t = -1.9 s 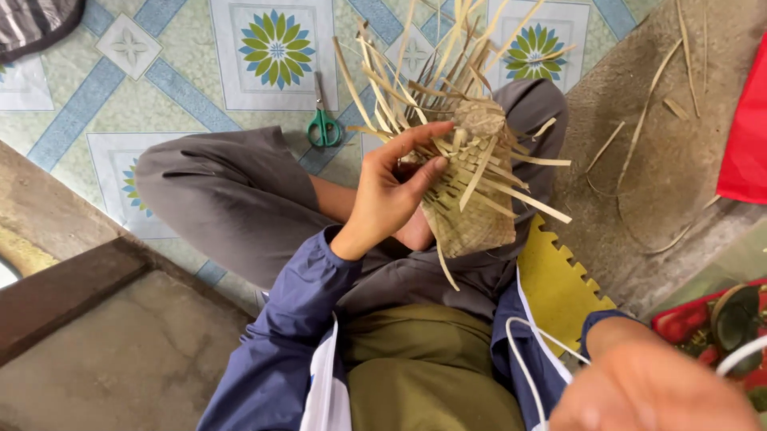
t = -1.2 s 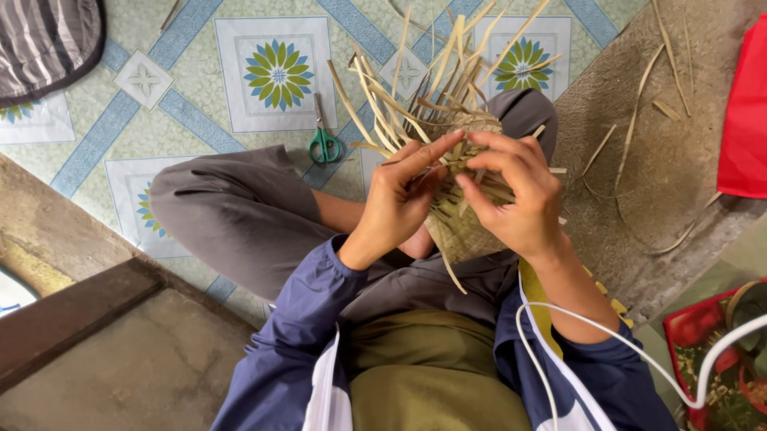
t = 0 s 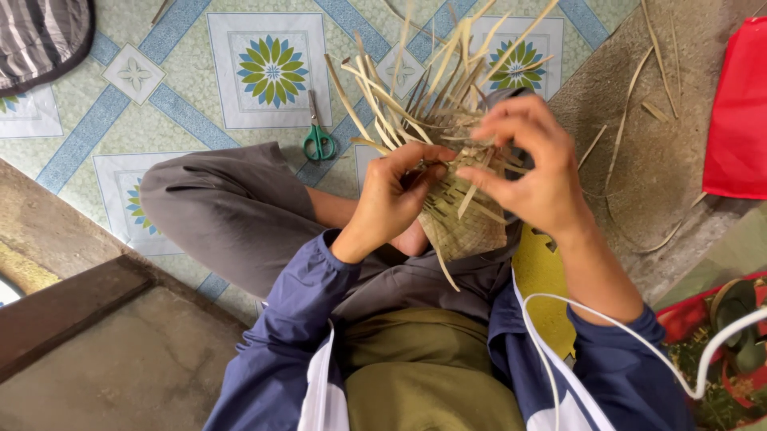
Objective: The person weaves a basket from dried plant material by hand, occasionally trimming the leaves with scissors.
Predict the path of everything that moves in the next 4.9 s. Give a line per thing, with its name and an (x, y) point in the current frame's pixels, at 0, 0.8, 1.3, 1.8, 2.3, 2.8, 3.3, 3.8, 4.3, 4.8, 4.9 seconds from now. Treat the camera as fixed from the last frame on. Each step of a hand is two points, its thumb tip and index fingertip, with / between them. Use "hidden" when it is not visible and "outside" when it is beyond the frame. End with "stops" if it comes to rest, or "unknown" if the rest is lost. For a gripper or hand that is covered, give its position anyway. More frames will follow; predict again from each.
partly woven straw basket: (463, 192) (466, 185) (471, 186) (474, 201) (481, 195) (480, 183) (475, 183) (469, 181) (468, 189) (475, 247) (471, 245)
thin pink-handled metal tool: hidden hidden hidden hidden hidden (441, 167) (436, 169) (433, 168) (424, 178) (430, 213) (423, 214)
left hand: (445, 170)/(454, 156) (456, 179)/(463, 163) (449, 186)/(464, 177) (472, 184)/(471, 179) (472, 176)/(469, 160) (480, 161)/(470, 158) (457, 168)/(448, 166) (458, 161)/(449, 161) (448, 170)/(443, 171) (462, 203)/(450, 205) (470, 202)/(456, 203)
right hand: (456, 172)/(471, 137) (466, 186)/(472, 184) (456, 203)/(457, 200) (478, 179)/(480, 172) (490, 179)/(497, 169) (500, 150)/(493, 136) (486, 148)/(483, 141) (494, 143)/(494, 135) (483, 158)/(485, 160) (483, 198)/(483, 186) (471, 210)/(469, 186)

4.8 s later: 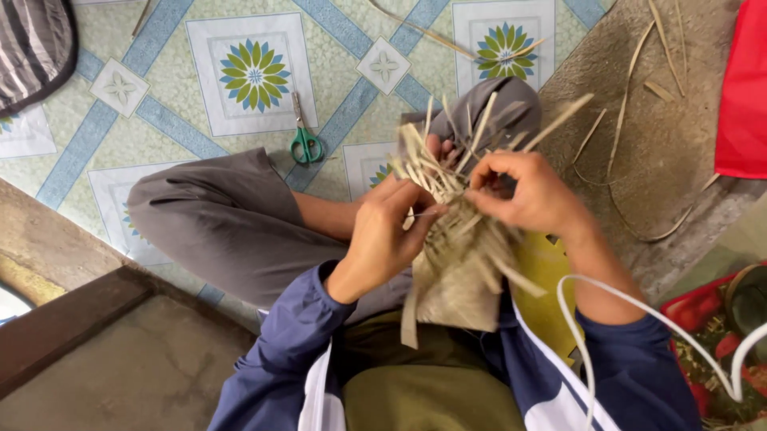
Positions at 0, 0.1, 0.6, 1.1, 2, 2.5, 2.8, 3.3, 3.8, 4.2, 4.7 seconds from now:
partly woven straw basket: (458, 249) (454, 247) (445, 229) (446, 233) (434, 230) (446, 236) (449, 234) (450, 235) (444, 234) (437, 234) (432, 237)
thin pink-handled metal tool: (407, 217) (401, 218) (370, 224) (367, 224) (377, 211) (389, 211) (399, 215) (402, 216) (393, 210) (380, 198) (448, 167)
left hand: (441, 205)/(429, 208) (449, 205)/(435, 206) (428, 195)/(441, 188) (435, 206)/(445, 207) (437, 203)/(451, 202) (456, 207)/(468, 208) (475, 215)/(481, 211) (475, 219)/(482, 211) (470, 216)/(473, 212) (448, 199)/(449, 197) (465, 202)/(452, 182)
right hand: (467, 197)/(466, 184) (455, 209)/(453, 185) (474, 189)/(474, 171) (469, 195)/(473, 170) (470, 201)/(483, 168) (487, 209)/(480, 199) (494, 215)/(503, 211) (506, 217)/(512, 215) (499, 216)/(502, 213) (482, 206)/(485, 202) (470, 206)/(477, 204)

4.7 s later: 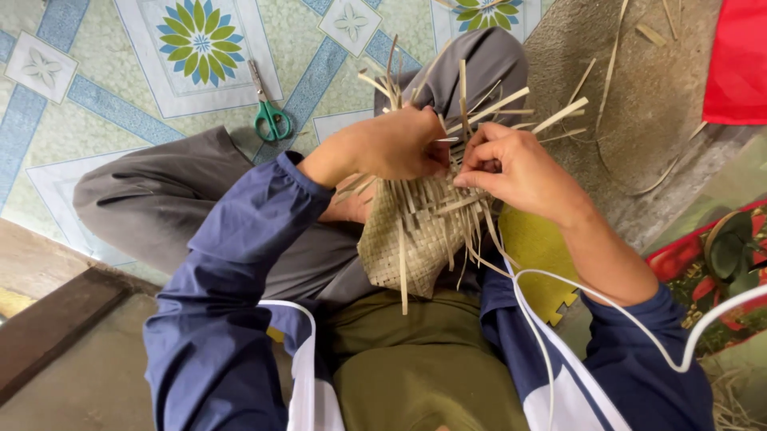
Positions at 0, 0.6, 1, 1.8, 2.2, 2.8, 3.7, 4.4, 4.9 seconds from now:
partly woven straw basket: (419, 218) (422, 234) (420, 240) (447, 201) (448, 190) (426, 209) stops
thin pink-handled metal tool: (431, 141) (421, 176) (413, 179) hidden hidden (353, 200) hidden (328, 222) (336, 206)
left hand: (452, 178)/(437, 156) (448, 210)/(435, 212) (439, 209)/(427, 210) (444, 195)/(435, 186) (435, 183)/(430, 179) (428, 189)/(412, 182) (444, 199)/(430, 193) (412, 194)/(411, 201) (416, 192)/(420, 192)
right hand: (458, 182)/(465, 180) (462, 218)/(453, 206) (462, 205)/(464, 188) (450, 192)/(448, 197) (427, 218)/(427, 220) (445, 184)/(458, 172) (439, 186)/(449, 153) (454, 180)/(455, 144) (450, 181)/(456, 145)

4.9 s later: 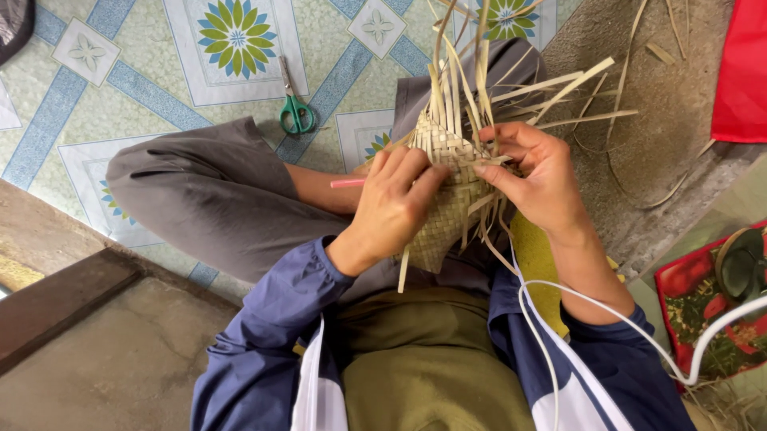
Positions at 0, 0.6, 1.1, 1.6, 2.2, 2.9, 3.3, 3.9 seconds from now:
partly woven straw basket: (443, 195) (447, 203) (449, 207) (454, 203) (464, 203) stops
thin pink-handled metal tool: (362, 182) (376, 182) (389, 188) (401, 184) (411, 181) (408, 179) stops
left hand: (441, 171)/(443, 173) (453, 174)/(464, 153) (458, 181)/(475, 176) (472, 188)/(490, 193) (482, 187)/(493, 180) (480, 186)/(500, 175) (478, 187)/(502, 179) (475, 183)/(488, 173)
right hand: (470, 169)/(477, 135) (518, 176)/(522, 144) (484, 184)/(487, 172) (500, 187)/(503, 181) (508, 196)/(515, 191) (510, 186)/(511, 185) (509, 182)/(513, 187) (502, 187)/(512, 185)

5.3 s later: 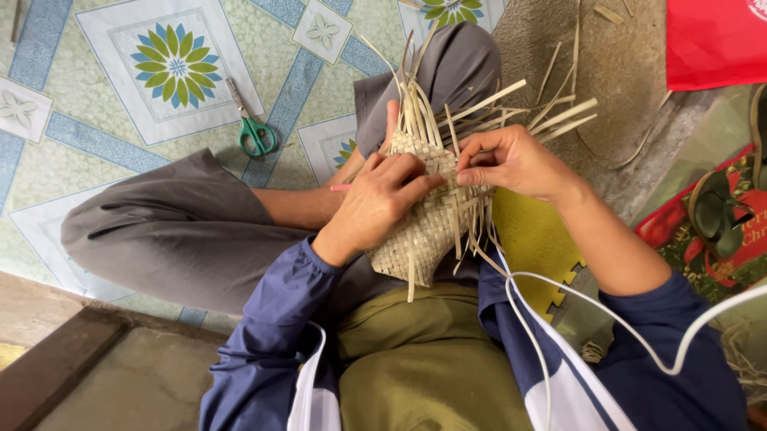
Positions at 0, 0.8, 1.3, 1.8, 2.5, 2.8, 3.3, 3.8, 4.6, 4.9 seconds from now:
partly woven straw basket: (429, 206) (427, 210) (428, 215) (422, 220) (413, 221) (412, 224) (412, 226) (412, 227) (410, 229) (417, 235)
thin pink-handled metal tool: (357, 187) (350, 185) (356, 186) (378, 174) (404, 159) (402, 158) (402, 161) (397, 164) (393, 167) (387, 166)
left hand: (430, 187)/(441, 178) (423, 186)/(439, 178) (430, 180)/(448, 180) (448, 190)/(445, 178) (429, 184)/(430, 164) (430, 186)/(432, 166) (430, 191)/(432, 171) (427, 196)/(428, 176) (424, 193)/(420, 173) (431, 208)/(423, 174)
right hand: (459, 183)/(458, 169) (446, 187)/(449, 176) (448, 196)/(451, 184) (448, 212)/(452, 198) (440, 198)/(435, 191) (437, 195)/(442, 189) (436, 200)/(438, 197) (444, 217)/(435, 184) (433, 208)/(438, 190) (426, 204)/(430, 186)

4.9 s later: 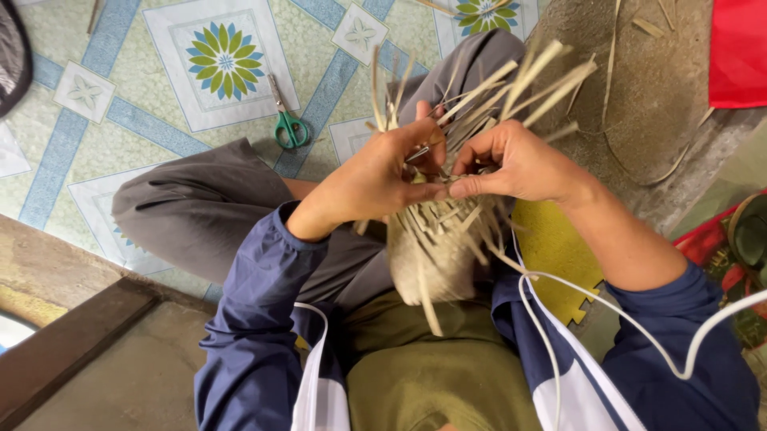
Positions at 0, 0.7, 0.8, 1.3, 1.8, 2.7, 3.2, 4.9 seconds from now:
partly woven straw basket: (437, 225) (452, 215) (453, 215) (462, 135) (465, 127) (474, 133) (480, 141) (458, 183)
thin pink-handled metal tool: (413, 154) (409, 155) (407, 151) hidden hidden (422, 132) (427, 137) hidden
left hand: (453, 198)/(447, 164) (444, 183)/(442, 158) (444, 177)/(439, 153) (436, 130)/(413, 118) (448, 134)/(429, 120) (461, 146)/(445, 129) (462, 149)/(449, 129) (203, 406)/(192, 387)
right hand: (448, 197)/(453, 180) (448, 189)/(452, 172) (444, 188)/(450, 167) (463, 154)/(459, 150) (464, 137)/(471, 140) (482, 156)/(484, 157) (471, 174)/(473, 174) (469, 139)/(475, 126)

